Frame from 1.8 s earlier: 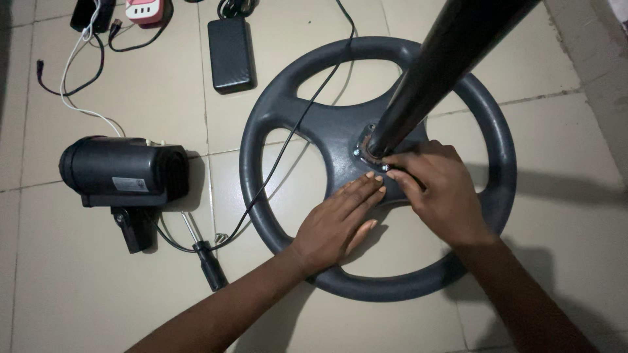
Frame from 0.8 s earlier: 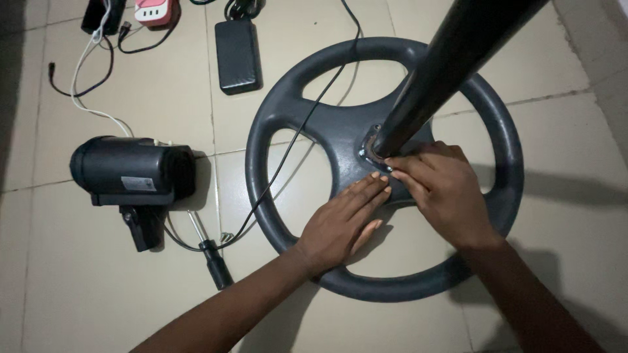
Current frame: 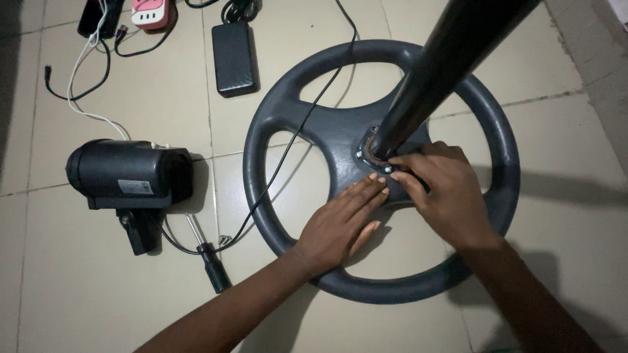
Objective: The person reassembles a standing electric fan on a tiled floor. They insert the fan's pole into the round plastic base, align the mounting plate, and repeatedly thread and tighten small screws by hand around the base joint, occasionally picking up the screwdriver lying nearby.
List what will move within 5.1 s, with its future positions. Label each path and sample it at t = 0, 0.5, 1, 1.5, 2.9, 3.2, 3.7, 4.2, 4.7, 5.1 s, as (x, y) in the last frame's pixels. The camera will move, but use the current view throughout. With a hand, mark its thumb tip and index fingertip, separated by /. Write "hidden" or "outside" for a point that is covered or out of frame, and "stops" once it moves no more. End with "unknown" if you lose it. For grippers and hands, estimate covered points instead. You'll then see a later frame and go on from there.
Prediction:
left hand: (378, 227)/(385, 192) (377, 227)/(384, 192) (378, 226)/(385, 191) (378, 228)/(382, 188) (380, 230)/(387, 186) (386, 231)/(384, 182) (396, 239)/(390, 189) (401, 236)/(387, 185) (401, 236)/(387, 187) (403, 243)/(394, 194)
right hand: (397, 178)/(393, 164) (398, 176)/(389, 164) (394, 179)/(394, 165) (398, 179)/(393, 165) (404, 182)/(394, 164) (408, 189)/(398, 172) (404, 187)/(393, 166) (407, 197)/(400, 174) (403, 200)/(395, 177) (406, 190)/(394, 167)

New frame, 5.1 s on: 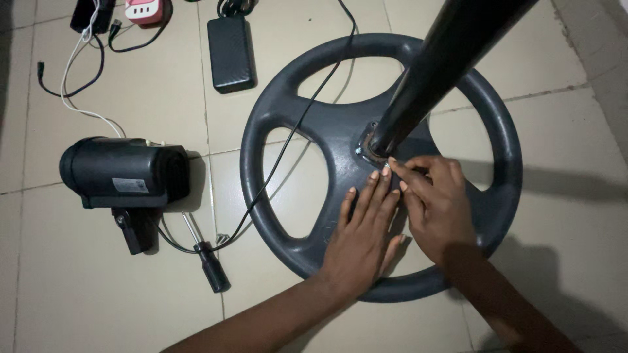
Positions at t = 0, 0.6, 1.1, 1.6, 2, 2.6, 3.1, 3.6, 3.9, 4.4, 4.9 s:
black-handled screwdriver: (206, 254) (206, 254) (206, 254) (206, 254) (206, 254) (207, 252) (208, 251) (215, 250) (221, 248) (292, 206) (394, 159)
left hand: (404, 241)/(394, 191) (408, 241)/(397, 190) (404, 238)/(390, 188) (398, 228)/(384, 182) (376, 250)/(367, 197) (210, 257)/(196, 232) (198, 257)/(195, 259) (209, 255)/(207, 264) (216, 255)/(218, 261) (278, 207)/(290, 235) (361, 227)/(357, 186)
right hand: (407, 187)/(394, 163) (406, 188)/(393, 163) (406, 197)/(400, 172) (405, 200)/(396, 175) (374, 197)/(359, 174) (201, 245)/(170, 229) (212, 273)/(211, 247) (216, 283)/(214, 244) (228, 274)/(221, 235) (313, 249)/(281, 229) (405, 170)/(412, 145)

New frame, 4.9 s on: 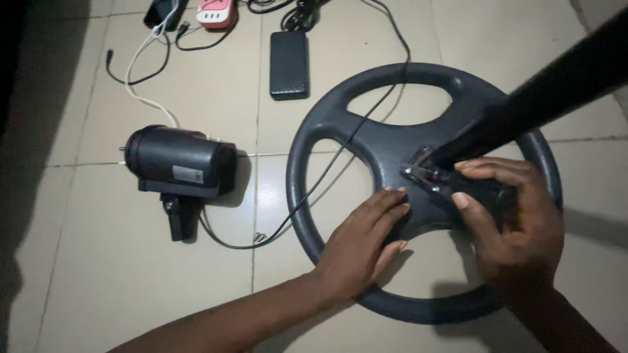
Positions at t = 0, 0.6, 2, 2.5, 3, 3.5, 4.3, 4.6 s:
black-handled screwdriver: (449, 186) (484, 183) (476, 177) (478, 180) (479, 183) (475, 179) (472, 184) (479, 188)
small silver screw: (436, 189) (436, 189) (438, 192) (441, 190) (443, 190) (444, 189) stops
left hand: (403, 246)/(403, 207) (405, 234)/(415, 197) stops
right hand: (463, 198)/(475, 176) (497, 186)/(543, 158) (485, 188)/(515, 157) (482, 195)/(494, 170) (486, 203)/(506, 172) (488, 195)/(495, 174) (486, 206)/(483, 192) (498, 208)/(479, 176)

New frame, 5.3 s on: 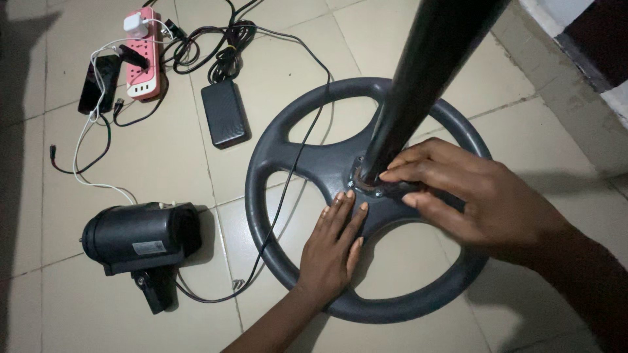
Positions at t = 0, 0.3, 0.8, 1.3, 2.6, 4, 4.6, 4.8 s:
black-handled screwdriver: (400, 187) (401, 185) (394, 188) (395, 184) (395, 178) (384, 166) (379, 167) (377, 167)
left hand: (361, 240)/(363, 204) (360, 241)/(363, 204) (361, 241)/(364, 205) (362, 242)/(365, 205) (379, 257)/(371, 208) (398, 244)/(373, 197) stops
right hand: (409, 201)/(392, 177) (394, 205)/(411, 175) (408, 202)/(393, 183) (397, 198)/(405, 174) (404, 191)/(409, 159) (392, 172)/(401, 146) (386, 173)/(394, 147) (381, 174)/(389, 146)

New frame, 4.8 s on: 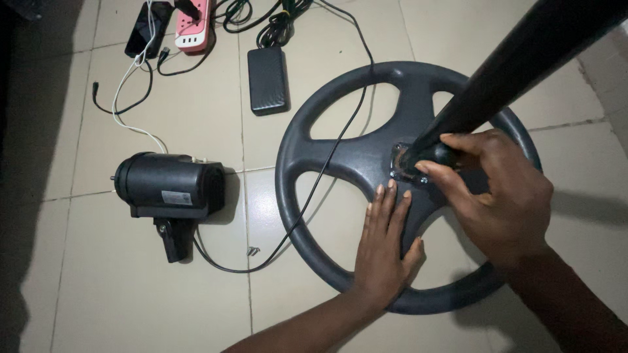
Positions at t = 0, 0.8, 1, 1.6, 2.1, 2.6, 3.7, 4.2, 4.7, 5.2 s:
black-handled screwdriver: (428, 160) (411, 161) (409, 159) (410, 161) (411, 160) (416, 159) (412, 161) stops
right hand: (430, 168)/(447, 140) (427, 166)/(425, 148) (437, 170)/(419, 143) (424, 168)/(419, 147) (419, 173)/(421, 155) (418, 181)/(429, 150) (426, 179)/(410, 147) (428, 180)/(415, 156) (420, 175)/(420, 155) (429, 177)/(420, 152)

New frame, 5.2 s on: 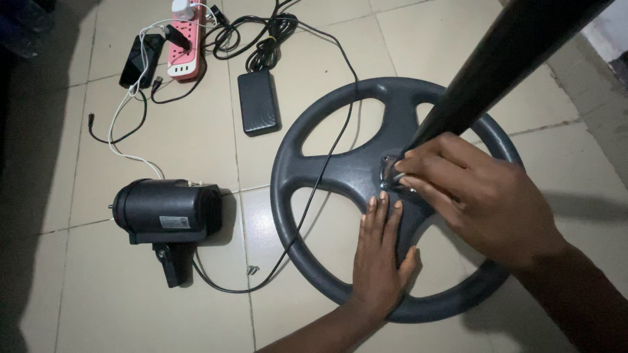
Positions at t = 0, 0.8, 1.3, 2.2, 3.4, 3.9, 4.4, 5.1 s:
black-handled screwdriver: (394, 177) (395, 175) (392, 186) (261, 282) (237, 288) (244, 289) stops
left hand: (416, 251)/(395, 202) (416, 252)/(395, 204) (417, 253)/(395, 202) (255, 289)/(271, 281) (242, 298)/(243, 296) (340, 280)/(335, 261) (419, 257)/(352, 203) (392, 253)/(349, 191)
right hand: (414, 190)/(404, 167) (400, 183)/(399, 163) (402, 193)/(394, 175) (296, 316)/(278, 303) (294, 311)/(268, 292) (422, 209)/(445, 197) (416, 191)/(421, 132) (418, 196)/(422, 145)

